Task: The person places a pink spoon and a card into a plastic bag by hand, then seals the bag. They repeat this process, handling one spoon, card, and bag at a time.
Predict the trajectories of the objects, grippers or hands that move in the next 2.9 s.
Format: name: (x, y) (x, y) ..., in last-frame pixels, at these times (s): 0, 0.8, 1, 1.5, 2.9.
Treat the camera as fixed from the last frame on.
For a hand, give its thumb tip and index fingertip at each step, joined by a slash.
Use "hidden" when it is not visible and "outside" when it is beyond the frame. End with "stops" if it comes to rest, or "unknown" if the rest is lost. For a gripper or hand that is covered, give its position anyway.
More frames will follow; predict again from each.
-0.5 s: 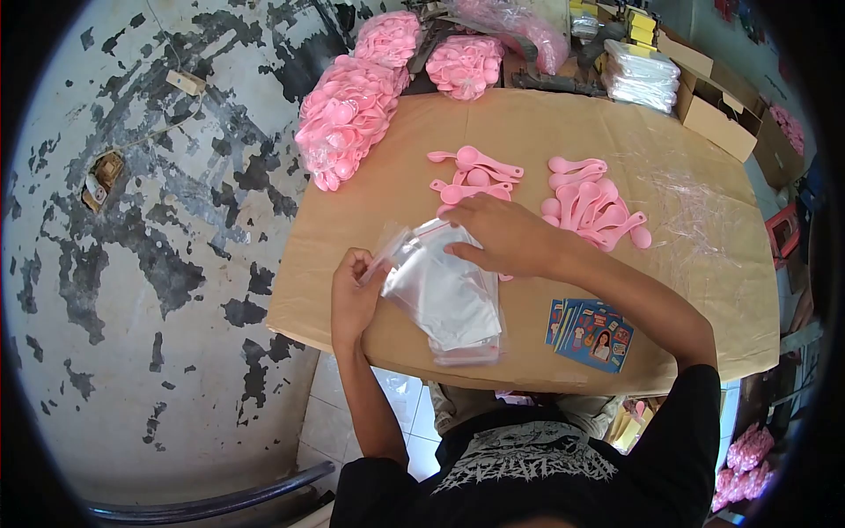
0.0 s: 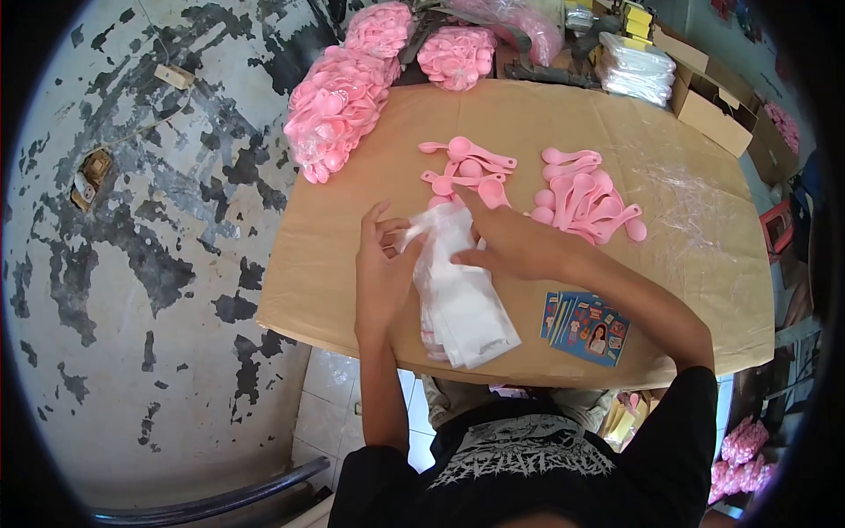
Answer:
stack of clear plastic bags: (457, 288) (450, 281) (449, 290) (424, 271) (454, 289)
left hand: (420, 239)/(391, 209) (476, 320)/(425, 264) (458, 336)/(427, 275) (386, 303)/(365, 256) (452, 332)/(450, 304)
right hand: (457, 257)/(455, 203) (493, 272)/(431, 228) (484, 290)/(399, 267) (445, 313)/(449, 246) (486, 266)/(495, 264)

